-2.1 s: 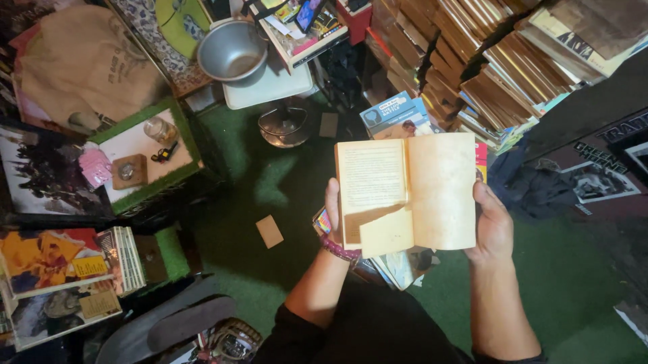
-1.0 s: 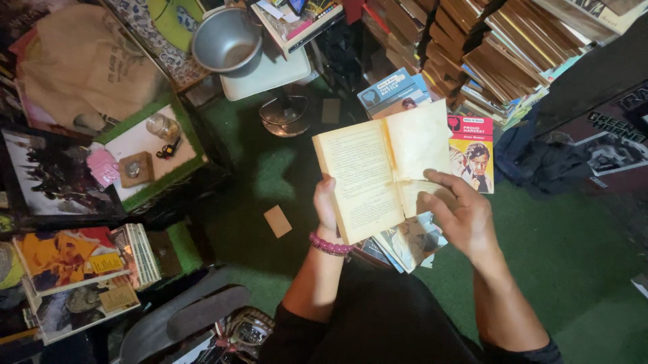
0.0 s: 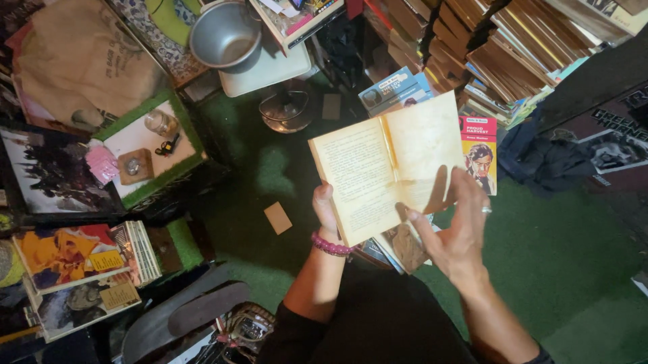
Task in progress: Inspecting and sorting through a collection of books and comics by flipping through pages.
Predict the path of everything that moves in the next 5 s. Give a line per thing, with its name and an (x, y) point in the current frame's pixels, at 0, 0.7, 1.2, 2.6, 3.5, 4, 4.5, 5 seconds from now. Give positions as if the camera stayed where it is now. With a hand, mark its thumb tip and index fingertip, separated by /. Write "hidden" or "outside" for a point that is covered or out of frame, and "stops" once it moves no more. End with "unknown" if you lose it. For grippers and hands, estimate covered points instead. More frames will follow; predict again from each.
paperback with torn back cover: (390, 167) (390, 164) (393, 166) (385, 181) (415, 243) stops
blue and white paperback with embracing couple: (399, 95) (399, 95) (399, 95) (399, 95) (406, 114) (410, 132) (437, 160) (424, 163)
left hand: (333, 187)/(349, 148) (335, 187)/(351, 151) (340, 188)/(357, 151) (327, 185)/(345, 166) (427, 145)/(397, 106) (437, 151)/(372, 98) (396, 174)/(388, 125) (369, 168)/(383, 136)
right hand: (410, 211)/(451, 171) (415, 203)/(456, 164) (412, 206)/(440, 171) (432, 252)/(451, 183) (430, 124)/(438, 122) (420, 181)/(437, 161) (483, 161)/(475, 152) (477, 164)/(467, 163)

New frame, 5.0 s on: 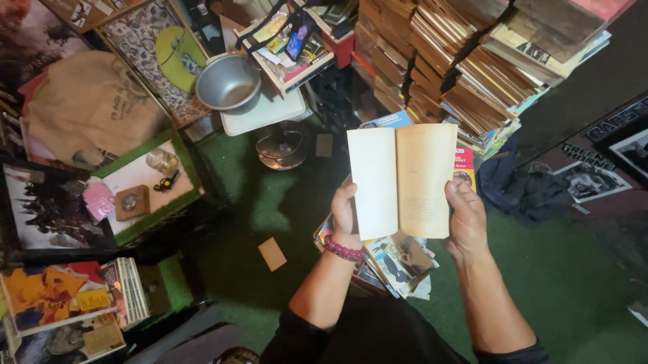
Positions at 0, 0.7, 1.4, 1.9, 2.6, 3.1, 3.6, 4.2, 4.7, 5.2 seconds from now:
blue and white paperback with embracing couple: (401, 182) (400, 192) (393, 203) (391, 236) (415, 255) stops
blue paperback with man in dark suit: (387, 121) (387, 121) (387, 121) (387, 121) (394, 126) (437, 166) (425, 173) (393, 188) (392, 192) (397, 190)
left hand: (355, 190)/(367, 162) (344, 194)/(362, 176) (407, 206)/(381, 167) (377, 237)/(358, 212) (416, 164)/(367, 134) (437, 193)/(395, 137) (367, 199)/(373, 156) (338, 206)/(360, 181) (348, 206)/(376, 180) (333, 198)/(357, 179)
right hand: (453, 185)/(445, 184) (452, 196)/(440, 188) (434, 212)/(422, 201) (419, 220)/(426, 210) (424, 161)/(431, 155) (457, 177)/(438, 165) (466, 171)/(456, 172) (443, 184)/(435, 182) (440, 189)/(426, 189) (462, 184)/(445, 179)

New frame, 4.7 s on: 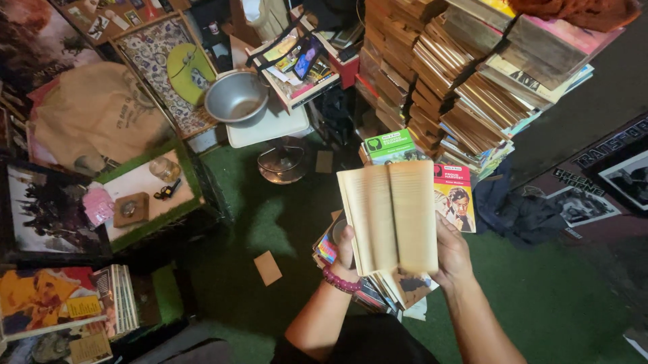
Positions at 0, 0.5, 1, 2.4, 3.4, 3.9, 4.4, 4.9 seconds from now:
blue paperback with man in dark suit: (389, 217) (395, 216) (392, 238) (402, 276) (402, 276) (402, 276) hidden hidden
green-topped paperback: (392, 148) (392, 148) (392, 148) (387, 178) (393, 216) (400, 213) (394, 247) (409, 268)
left hand: (346, 228)/(375, 203) (332, 219)/(356, 201) (397, 251)/(367, 209) (413, 188)/(369, 152) (387, 229)/(393, 191) (336, 213)/(366, 196) (419, 256)/(375, 215) (399, 227)/(375, 196)
right hand: (437, 214)/(424, 214) (459, 210)/(442, 205) (429, 244)/(418, 237) (409, 220)/(407, 199) (422, 222)/(418, 213) (463, 214)/(452, 208) (431, 240)/(421, 233) (419, 192)/(438, 178)

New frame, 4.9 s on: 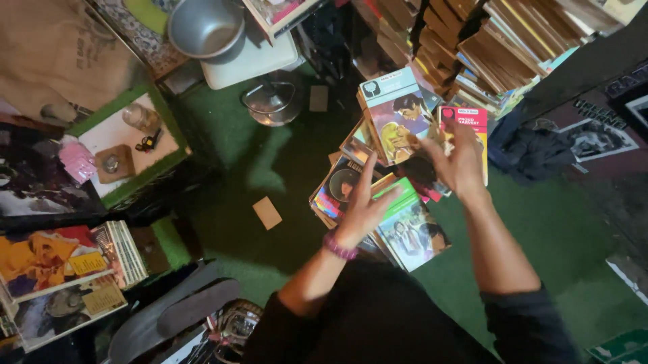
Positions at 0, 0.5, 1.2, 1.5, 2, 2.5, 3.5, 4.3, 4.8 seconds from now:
pale blue paperback with purple cover art: (399, 114) (416, 113) (466, 157) (448, 166) (389, 174) (415, 173) (413, 186) (407, 189) (402, 222)
left hand: (404, 187)/(376, 150) (427, 145)/(388, 114) (406, 158)/(388, 109) (404, 181)/(383, 123) (363, 175)/(387, 148) (338, 177)/(356, 152) (342, 179)/(370, 165) (334, 190)/(359, 169) (394, 242)/(371, 200)
right hand: (425, 142)/(446, 125) (424, 120)/(432, 112) (453, 160)/(444, 148) (434, 161)/(433, 161) (533, 163)/(539, 185) (461, 170)/(453, 163) (464, 181)/(452, 176) (471, 188)/(462, 183) (425, 219)/(424, 203)

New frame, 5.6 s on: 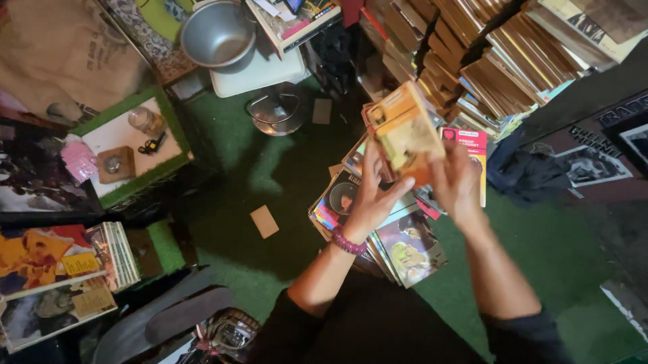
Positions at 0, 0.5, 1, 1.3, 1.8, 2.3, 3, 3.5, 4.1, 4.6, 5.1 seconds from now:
orange and yellow paperback: (407, 136) (416, 165) (401, 174) (401, 176) (401, 173) (405, 179) (405, 189) (409, 232) (418, 246) stops
red paperback Girl for a Millionaire: hidden (395, 111) (395, 111) (395, 111) (395, 111) (395, 111) (395, 111) (395, 111) (408, 129) (395, 159) (384, 176)
left hand: (422, 174)/(375, 128) (408, 184)/(379, 135) (335, 179)/(356, 169) (340, 178)/(361, 170) (354, 173)/(375, 155) (337, 175)/(367, 162) (344, 162)/(364, 153) (399, 243)/(379, 212) (405, 171)/(378, 147) (417, 179)/(372, 132) (315, 183)/(337, 162)
right hand: (428, 156)/(437, 144) (451, 183)/(437, 172) (460, 177)/(455, 173) (457, 181)/(454, 177) (444, 170)/(434, 163) (459, 190)/(450, 174) (465, 194)/(458, 188) (425, 214)/(423, 198) (430, 138)/(440, 132) (429, 178)/(415, 172) (448, 172)/(443, 169)

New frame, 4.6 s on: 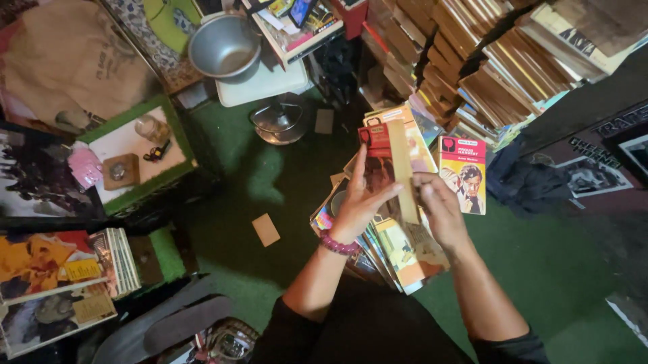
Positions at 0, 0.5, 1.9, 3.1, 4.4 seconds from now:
red paperback Girl for a Millionaire: (390, 167) (383, 187) (402, 192) (421, 249) (421, 249)
orange-brown paperback: (407, 131) (407, 131) (407, 131) (412, 133) (402, 193)
left hand: (414, 188)/(372, 142) (315, 190)/(338, 171) (326, 192)/(353, 174) (399, 188)/(367, 158) (347, 189)/(366, 181)
right hand: (426, 189)/(413, 182) (446, 184)/(442, 180) (462, 196)/(454, 186) (430, 149)/(444, 140) (453, 187)/(444, 180)

